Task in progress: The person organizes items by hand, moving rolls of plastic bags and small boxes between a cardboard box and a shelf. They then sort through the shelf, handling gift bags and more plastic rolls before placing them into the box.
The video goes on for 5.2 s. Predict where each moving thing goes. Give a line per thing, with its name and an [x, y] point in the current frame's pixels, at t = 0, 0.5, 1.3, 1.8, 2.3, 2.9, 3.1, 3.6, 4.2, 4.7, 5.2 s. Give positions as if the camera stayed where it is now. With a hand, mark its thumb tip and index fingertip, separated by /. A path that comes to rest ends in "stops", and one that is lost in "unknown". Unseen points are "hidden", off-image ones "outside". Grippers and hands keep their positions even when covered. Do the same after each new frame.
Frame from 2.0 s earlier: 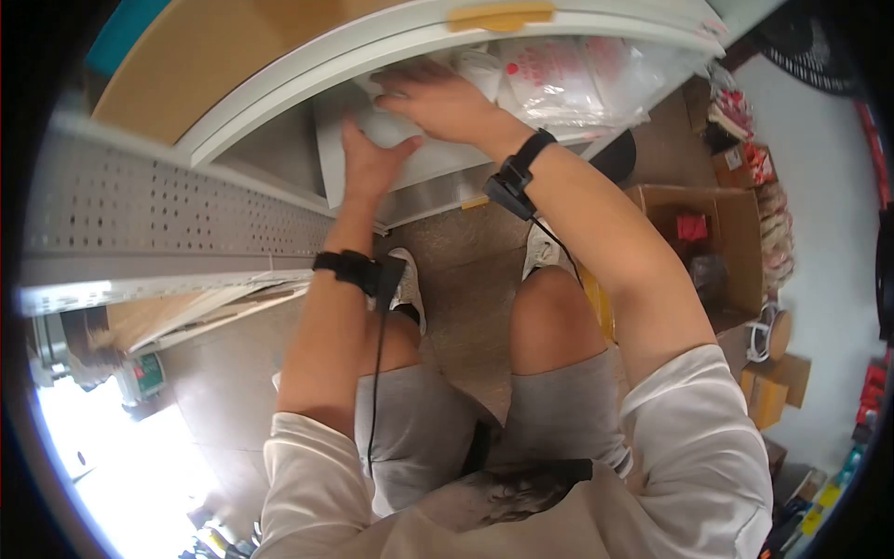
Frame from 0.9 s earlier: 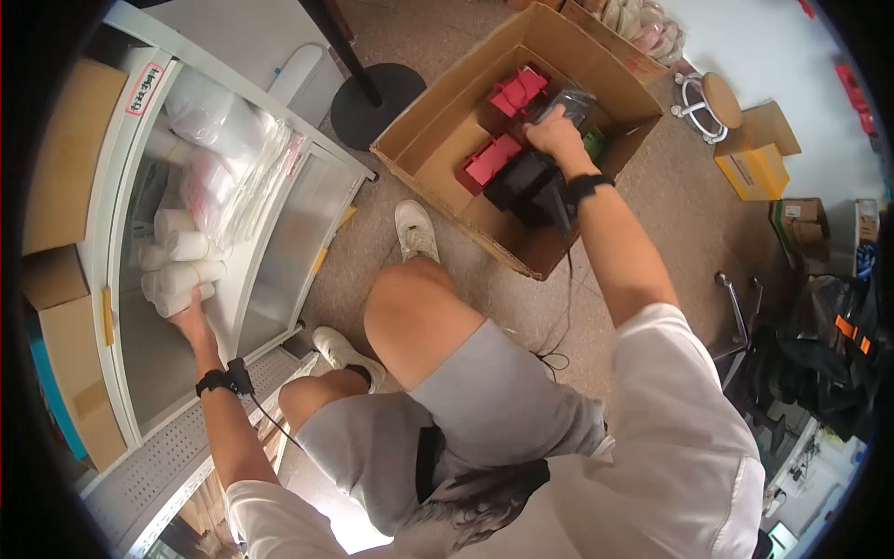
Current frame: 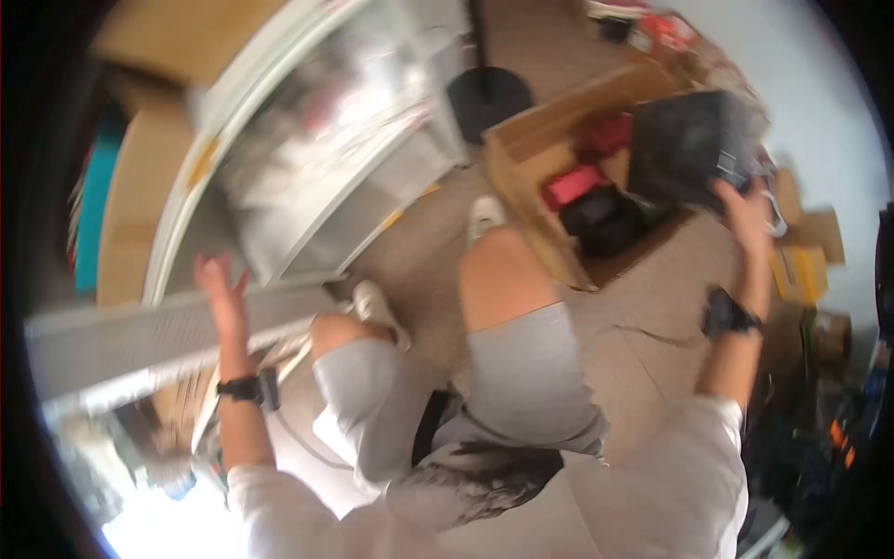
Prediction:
black bag in clear plastic wrap: [690, 148] [237, 323] [223, 298] [209, 260] [221, 232] [204, 197] [204, 194] [206, 193] [196, 195] [197, 199] [206, 204]
left hand: [210, 265]/[201, 255] [285, 341]/[272, 322] [277, 328]/[240, 311] [258, 272]/[210, 277] [230, 218]/[206, 243] [213, 196]/[192, 219] [211, 193]/[186, 226] [217, 190]/[186, 225] [210, 191]/[191, 205] [213, 199]/[187, 220] [246, 265]/[231, 258]
right hand: [718, 181]/[738, 170] [276, 329]/[298, 249] [212, 295]/[231, 248] [192, 280]/[206, 225] [309, 254]/[305, 197] [536, 200]/[545, 172] [553, 205]/[561, 179] [548, 215]/[558, 187] [577, 234]/[595, 212] [586, 207]/[597, 199] [623, 194]/[635, 201]

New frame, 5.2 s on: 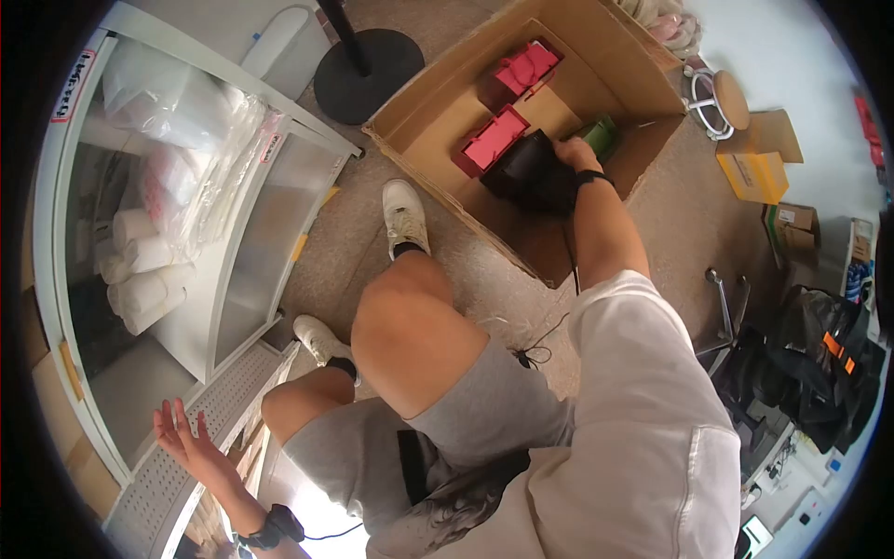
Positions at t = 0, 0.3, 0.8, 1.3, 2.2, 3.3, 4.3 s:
green gift bag: [596, 137] [600, 131] [587, 73] [278, 550] [273, 456] [311, 489] [320, 529]
red gift bag: [522, 70] [522, 70] [522, 70] [522, 70] [520, 70] [401, 221] [161, 423]
left hand: [172, 417]/[157, 408] [193, 424]/[161, 407] [283, 454]/[233, 424] [339, 527]/[292, 506] [330, 486]/[296, 460] [355, 529]/[312, 501] [318, 550]/[292, 517]
right hand: [553, 140]/[568, 142] [568, 139]/[570, 140] [650, 88]/[665, 94] outside [508, 104]/[514, 95] unknown

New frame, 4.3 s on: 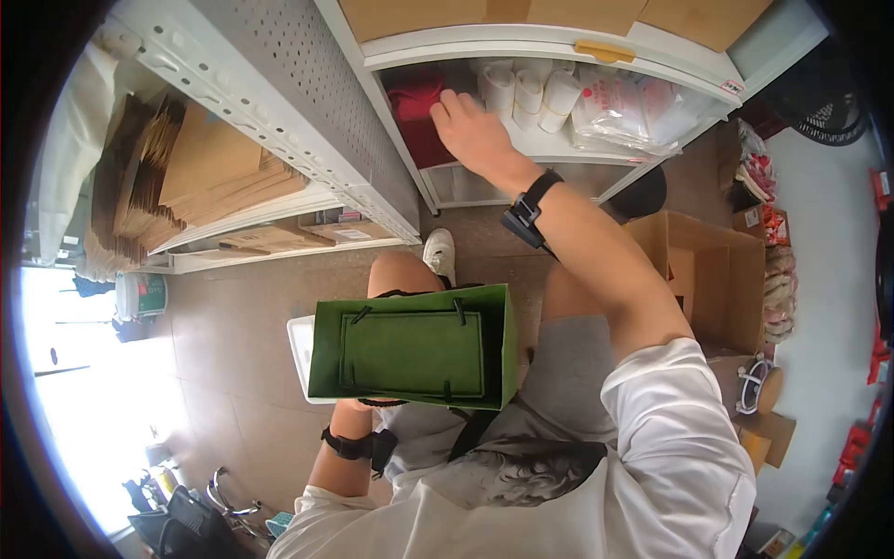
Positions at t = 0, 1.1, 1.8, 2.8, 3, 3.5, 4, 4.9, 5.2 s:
green gift bag: [412, 349] [436, 190] [428, 145] [425, 149] [426, 153] [443, 147] [498, 124] [476, 99] [477, 106]
red gift bag: [423, 119] [472, 112] stops
bunch of white plastic bag rolls: [511, 92] [511, 92] [503, 82] [481, 86] [485, 82] [507, 91] [656, 198] [701, 292] [684, 315]
left hand: [366, 364]/[366, 313] [423, 268]/[400, 222] [434, 200]/[388, 174] [428, 207]/[381, 177] [427, 209]/[381, 177] [440, 201]/[397, 175] [494, 167]/[450, 145] [507, 126]/[448, 144] [616, 192]/[571, 190]
right hand: [450, 125]/[447, 116] [501, 98]/[517, 82] [481, 87]/[491, 58] [477, 90]/[474, 67] [483, 91]/[478, 69] [514, 112]/[502, 92] [678, 233]/[687, 203] [722, 328]/[735, 305] [714, 345]/[728, 321]

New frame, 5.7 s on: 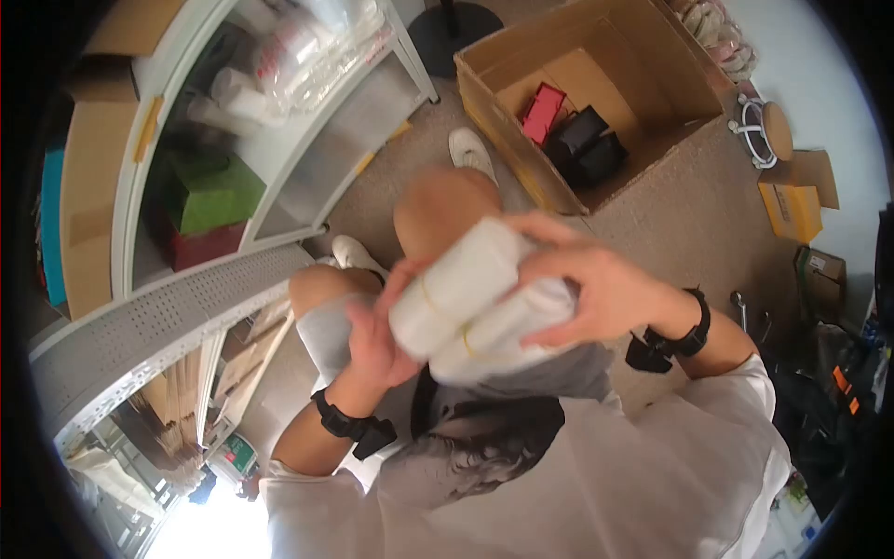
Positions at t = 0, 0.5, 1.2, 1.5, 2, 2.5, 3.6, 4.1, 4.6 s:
bunch of white plastic bag rolls: [478, 305] [467, 360] [383, 371] [336, 305] [375, 315] [392, 339] [390, 334] hidden hidden
single white plastic bag roll: hidden [475, 377] [383, 316] [306, 287] [246, 83] hidden hidden hidden hidden
left hand: [338, 304]/[435, 255] [436, 368]/[443, 311] [332, 423]/[378, 339] [298, 333]/[310, 256] [321, 345]/[394, 322] [336, 358]/[407, 354] [337, 354]/[401, 349] unknown
right hand: [534, 333]/[513, 285] [505, 383]/[476, 337] [423, 339]/[382, 277] [325, 249]/[300, 220] [251, 102]/[254, 89] [237, 75]/[238, 64] [229, 61]/[224, 50] unknown

